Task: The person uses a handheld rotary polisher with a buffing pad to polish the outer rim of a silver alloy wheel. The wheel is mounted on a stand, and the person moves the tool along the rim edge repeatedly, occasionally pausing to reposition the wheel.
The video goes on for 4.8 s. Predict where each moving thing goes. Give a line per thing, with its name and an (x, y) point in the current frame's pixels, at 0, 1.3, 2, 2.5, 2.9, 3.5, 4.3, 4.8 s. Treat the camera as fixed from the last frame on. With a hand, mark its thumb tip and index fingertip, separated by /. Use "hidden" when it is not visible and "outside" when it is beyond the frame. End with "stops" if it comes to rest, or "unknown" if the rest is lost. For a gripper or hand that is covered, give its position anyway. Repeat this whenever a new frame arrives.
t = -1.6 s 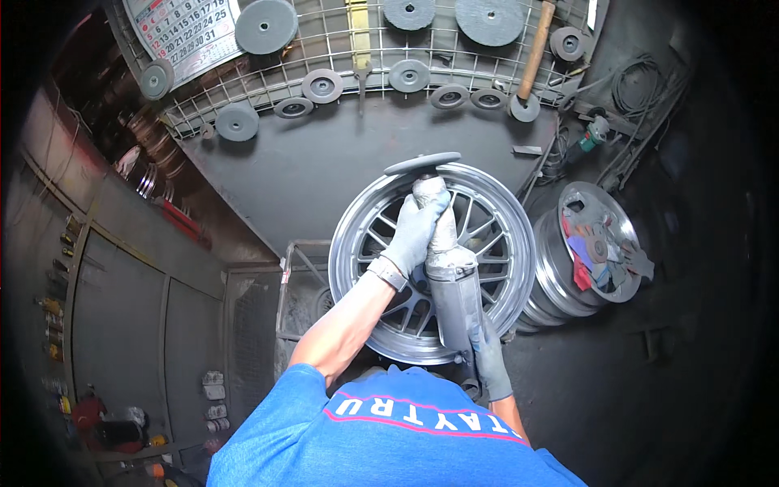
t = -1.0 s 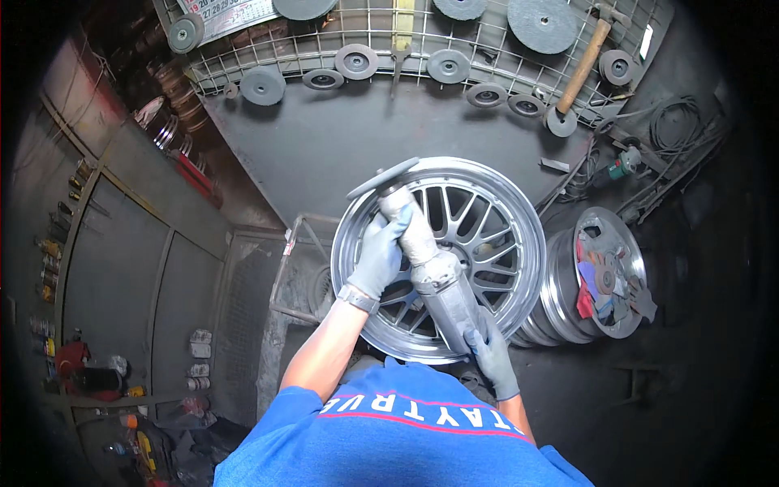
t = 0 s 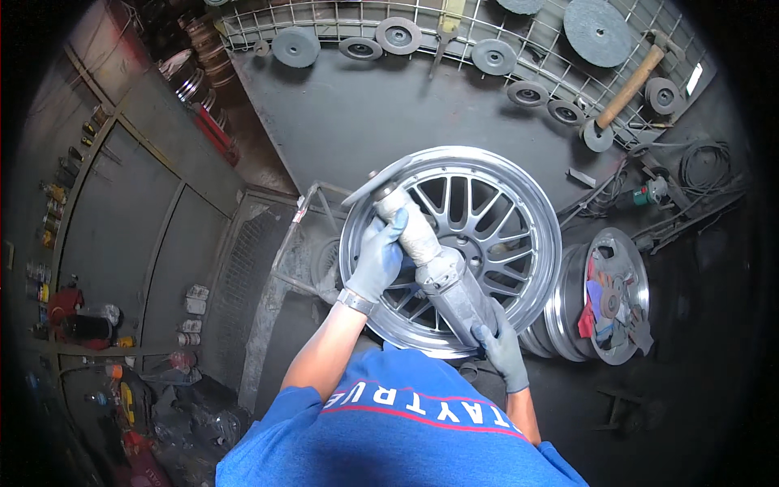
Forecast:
gray rotary polisher with buffing pad: (441, 270) (463, 265) (435, 276) (444, 268) (431, 293) (465, 262) (427, 302) (382, 344)
left hand: (398, 210)/(408, 199) (460, 192)/(461, 184) (380, 227)/(390, 209) (396, 211)/(408, 202) (362, 268)/(374, 248) (443, 192)/(444, 183) (363, 274)/(371, 256) (321, 306)/(331, 304)
right hand: (477, 327)/(490, 299) (472, 327)/(485, 306) (477, 328)/(494, 294) (482, 322)/(495, 291) (485, 330)/(498, 287) (487, 324)/(496, 298) (480, 340)/(489, 304) (436, 375)/(443, 343)

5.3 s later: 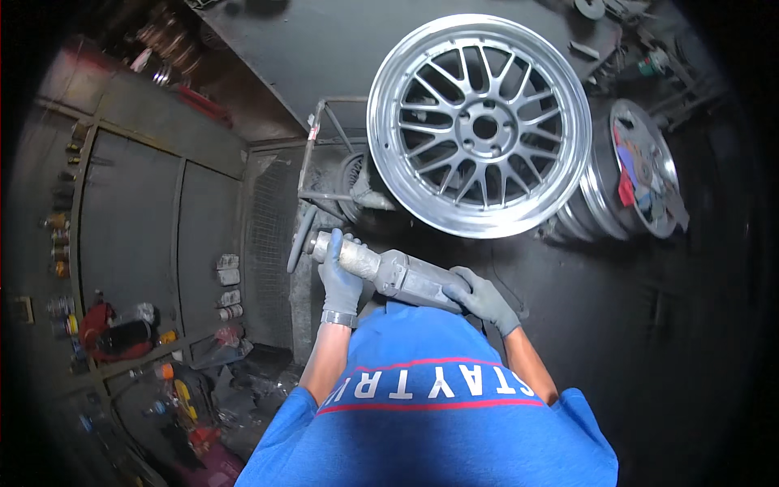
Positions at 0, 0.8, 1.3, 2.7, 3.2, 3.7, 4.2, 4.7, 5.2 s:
gray rotary polisher with buffing pad: (393, 274) (371, 294) (405, 300) (405, 311) (381, 304) (482, 300) (502, 310) (481, 299) (445, 282)
left hand: (335, 232)/(341, 234) (325, 254)/(327, 253) (350, 278)/(353, 279) (353, 294)/(353, 292) (345, 267)/(347, 258) (477, 241)/(477, 223) (508, 264)/(498, 251) (483, 251)/(476, 243) (443, 235)/(437, 229)
right hand: (446, 289)/(452, 272) (456, 286)/(460, 283) (539, 191)/(545, 183) (565, 109)/(571, 91) (415, 329)/(422, 304) (482, 376)/(491, 343) (507, 393)/(507, 366) (487, 385)/(493, 357) (459, 370)/(469, 341)

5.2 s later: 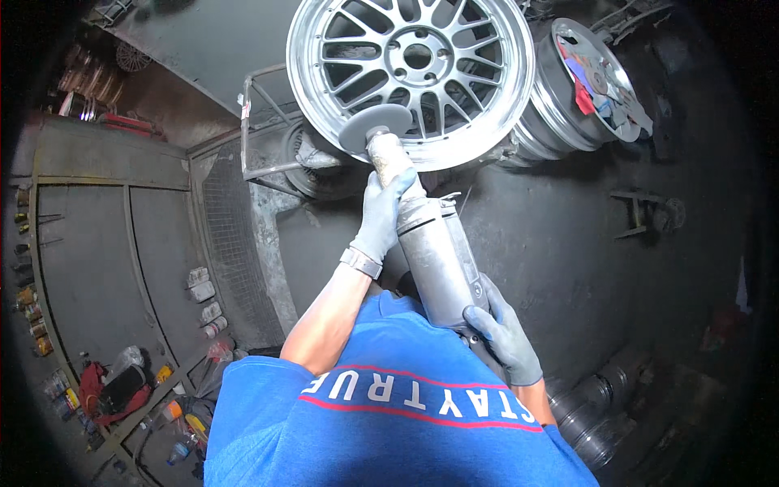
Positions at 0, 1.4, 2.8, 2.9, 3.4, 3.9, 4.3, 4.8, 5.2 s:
gray rotary polisher with buffing pad: (425, 220) (471, 236) (495, 230) (486, 235) (448, 237) (492, 230) (452, 224) (491, 234) (445, 228)
left hand: (409, 172)/(401, 170) (459, 189)/(445, 180) (485, 192)/(474, 182) (475, 196)/(464, 186) (440, 196)/(429, 186) (479, 191)/(469, 182) (432, 186)/(425, 179) (479, 196)/(467, 185) (428, 189)/(416, 180)
right hand: (469, 309)/(468, 276) (504, 309)/(501, 281) (520, 289)/(519, 269) (508, 293)/(509, 273) (477, 301)/(477, 282) (523, 293)/(525, 272) (496, 284)/(492, 266) (520, 297)/(519, 277) (482, 292)/(482, 270)

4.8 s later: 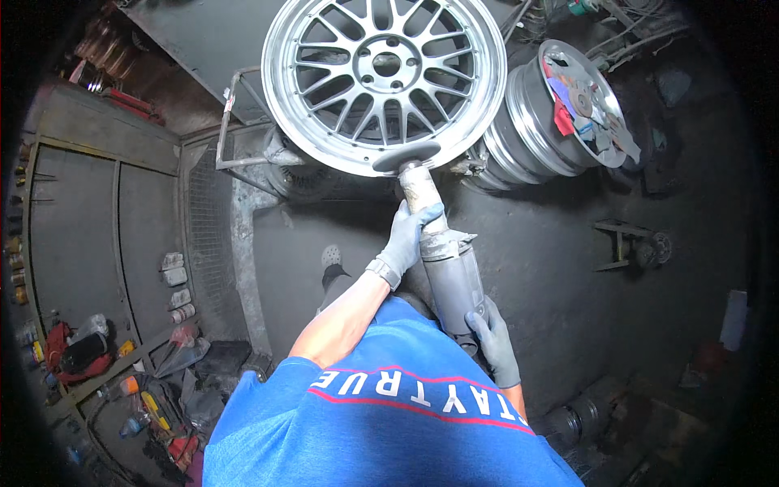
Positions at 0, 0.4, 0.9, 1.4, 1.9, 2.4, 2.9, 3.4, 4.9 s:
gray rotary polisher with buffing pad: (446, 247) (397, 236) (415, 246) (413, 260) (369, 230) (441, 258) (387, 250) (414, 263) (422, 261)
left hand: (436, 208)/(427, 197) (384, 195)/(375, 187) (402, 208)/(392, 198) (406, 220)/(396, 208) (357, 192)/(349, 182) (436, 217)/(425, 203) (377, 212)/(367, 201) (408, 225)/(398, 210) (412, 226)/(401, 210)
right hand: (469, 315)/(473, 295) (427, 304)/(433, 284) (442, 312)/(447, 289) (435, 324)/(440, 302) (406, 295)/(410, 275) (459, 321)/(463, 300) (417, 312)/(422, 289) (430, 319)/(434, 299) (443, 315)/(446, 293)

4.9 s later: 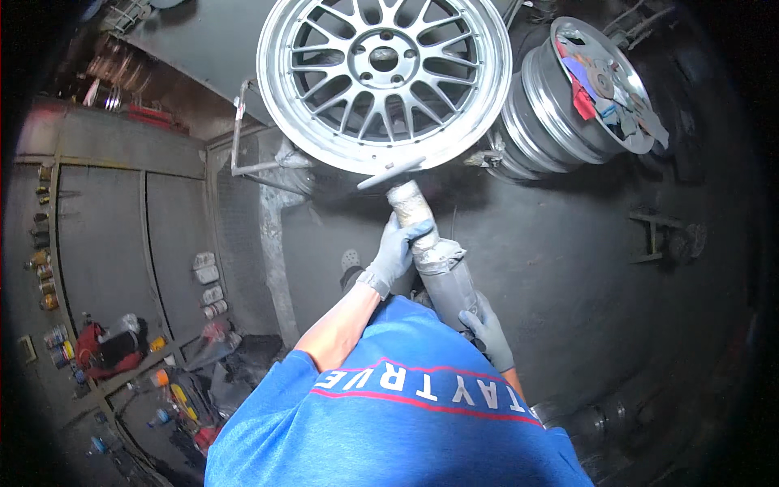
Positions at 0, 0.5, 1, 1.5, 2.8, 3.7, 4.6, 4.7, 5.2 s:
gray rotary polisher with buffing pad: (439, 258) (460, 257) (438, 241) (482, 238) (449, 225) (443, 231) (491, 222) (477, 222) (502, 221)
left hand: (427, 223)/(418, 206) (448, 220)/(436, 203) (416, 206)/(404, 195) (466, 197)/(451, 186) (425, 185)/(412, 180) (431, 185)/(420, 181) (465, 186)/(453, 178) (449, 187)/(439, 180) (472, 187)/(461, 179)
right hand: (461, 314)/(467, 291) (485, 312)/(486, 287) (478, 291)/(478, 267) (517, 294)/(512, 274) (500, 277)/(495, 261) (481, 294)/(478, 278) (536, 280)/(535, 257) (525, 278)/(528, 252) (547, 274)/(547, 249)

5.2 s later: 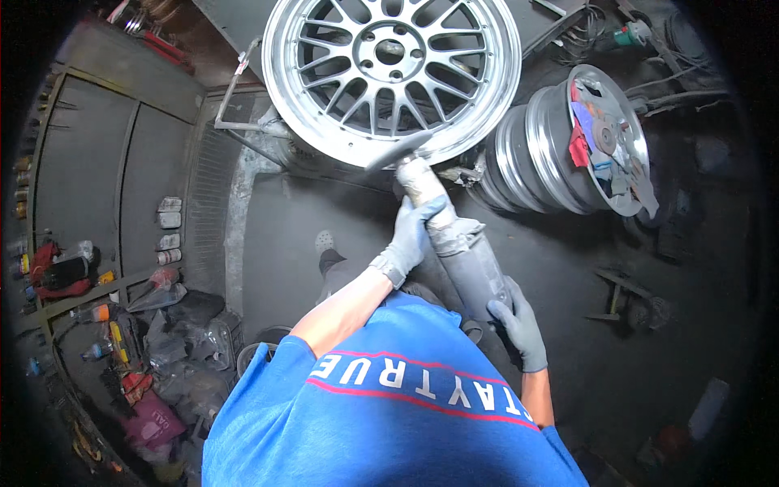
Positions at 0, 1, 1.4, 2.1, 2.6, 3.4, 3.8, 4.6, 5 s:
gray rotary polisher with buffing pad: (459, 240) (455, 242) (465, 252) (413, 243) (418, 269) (332, 211) (331, 222) (327, 231) (310, 231)
left hand: (437, 199)/(429, 188) (437, 209)/(429, 192) (449, 216)/(441, 200) (396, 209)/(388, 191) (421, 230)/(417, 209) (320, 157)/(322, 154) (294, 182)/(299, 179) (282, 208)/(284, 201) (286, 207)/(288, 195)
right hand: (491, 305)/(498, 280) (494, 285)/(493, 271) (498, 293)/(494, 282) (451, 286)/(448, 275) (432, 322)/(425, 313) (358, 264)/(370, 251) (409, 235)/(412, 230) (499, 95)/(506, 104) (380, 216)/(380, 228)

